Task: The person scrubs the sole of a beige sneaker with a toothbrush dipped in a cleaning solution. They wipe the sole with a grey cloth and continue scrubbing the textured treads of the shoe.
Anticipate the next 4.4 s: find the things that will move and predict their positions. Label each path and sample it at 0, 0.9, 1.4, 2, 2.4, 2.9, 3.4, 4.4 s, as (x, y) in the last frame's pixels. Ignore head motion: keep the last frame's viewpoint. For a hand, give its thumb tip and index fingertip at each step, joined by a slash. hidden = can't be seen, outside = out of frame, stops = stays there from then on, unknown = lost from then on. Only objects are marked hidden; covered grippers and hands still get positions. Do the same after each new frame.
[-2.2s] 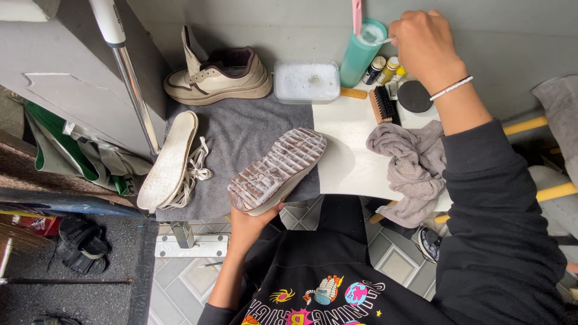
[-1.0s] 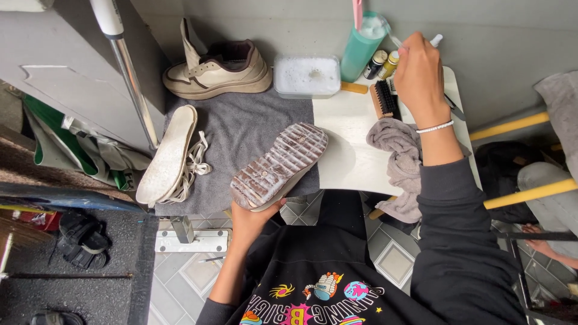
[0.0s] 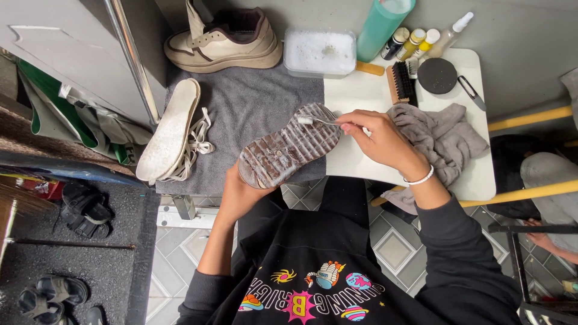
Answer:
beige sneaker with brown treaded sole: (289, 147) (285, 144) (285, 143) (284, 144) stops
white toothbrush: (329, 123) (320, 136) (333, 154) (318, 112) (332, 134) (331, 107) (350, 133) (351, 76)
right hand: (345, 124)/(335, 123) (335, 143)/(325, 138) (349, 159)/(338, 154) (335, 116)/(321, 114) (348, 138)/(334, 132) (345, 110)/(332, 107) (367, 132)/(353, 128) (360, 95)/(357, 90)

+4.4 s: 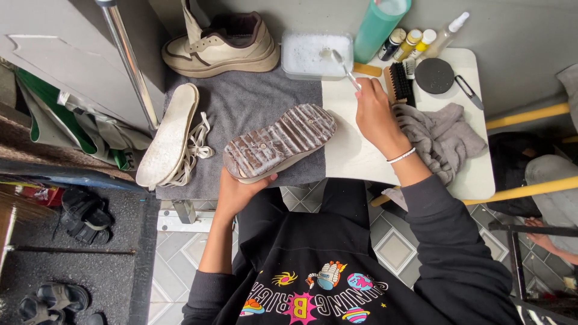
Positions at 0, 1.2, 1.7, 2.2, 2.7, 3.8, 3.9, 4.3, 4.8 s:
beige sneaker with brown treaded sole: (280, 143) (282, 143) (281, 143) (284, 146) (287, 149) (294, 149) (295, 150) (297, 150) (301, 157)
white toothbrush: (350, 76) (336, 83) (334, 94) (351, 123) (345, 147) (306, 184) (303, 185) (277, 187) (333, 181)
left hand: (280, 176)/(264, 159) (279, 177)/(265, 161) (280, 177)/(265, 164) (279, 179)/(266, 168) (279, 179)/(266, 166) (286, 183)/(271, 168) (288, 183)/(273, 171) (288, 185)/(274, 174) (297, 190)/(279, 172)
right hand: (359, 95)/(356, 90) (351, 104)/(341, 87) (351, 115)/(341, 99) (360, 137)/(352, 125) (359, 166)/(351, 152) (326, 214)/(313, 193) (324, 217)/(312, 193) (301, 211)/(287, 188) (342, 203)/(337, 187)

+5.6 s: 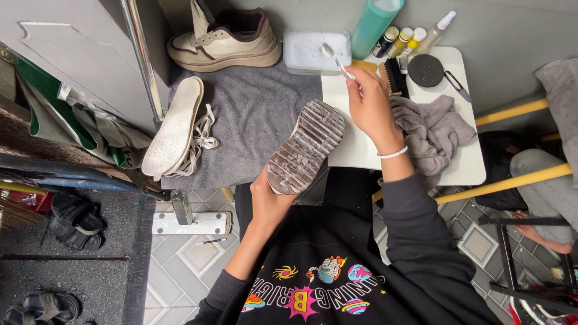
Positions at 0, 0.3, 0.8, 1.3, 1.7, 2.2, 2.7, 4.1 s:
beige sneaker with brown treaded sole: (306, 147) (295, 141) (295, 142) (289, 138) stops
white toothbrush: (342, 68) (333, 65) (334, 96) (312, 117) (325, 136) (303, 117) (332, 77) (345, 86)
left hand: (304, 180)/(283, 157) (294, 174)/(273, 162) (291, 169)/(275, 152) (280, 168)/(268, 147) (282, 167)/(268, 149) (284, 169)/(270, 149) (282, 168)/(269, 149) (280, 169)/(265, 148)
right hand: (351, 80)/(345, 67) (339, 78)/(332, 67) (345, 105)/(336, 95) (328, 114)/(318, 114) (341, 132)/(330, 132) (322, 116)/(310, 116) (345, 86)/(335, 77) (374, 100)/(375, 92)

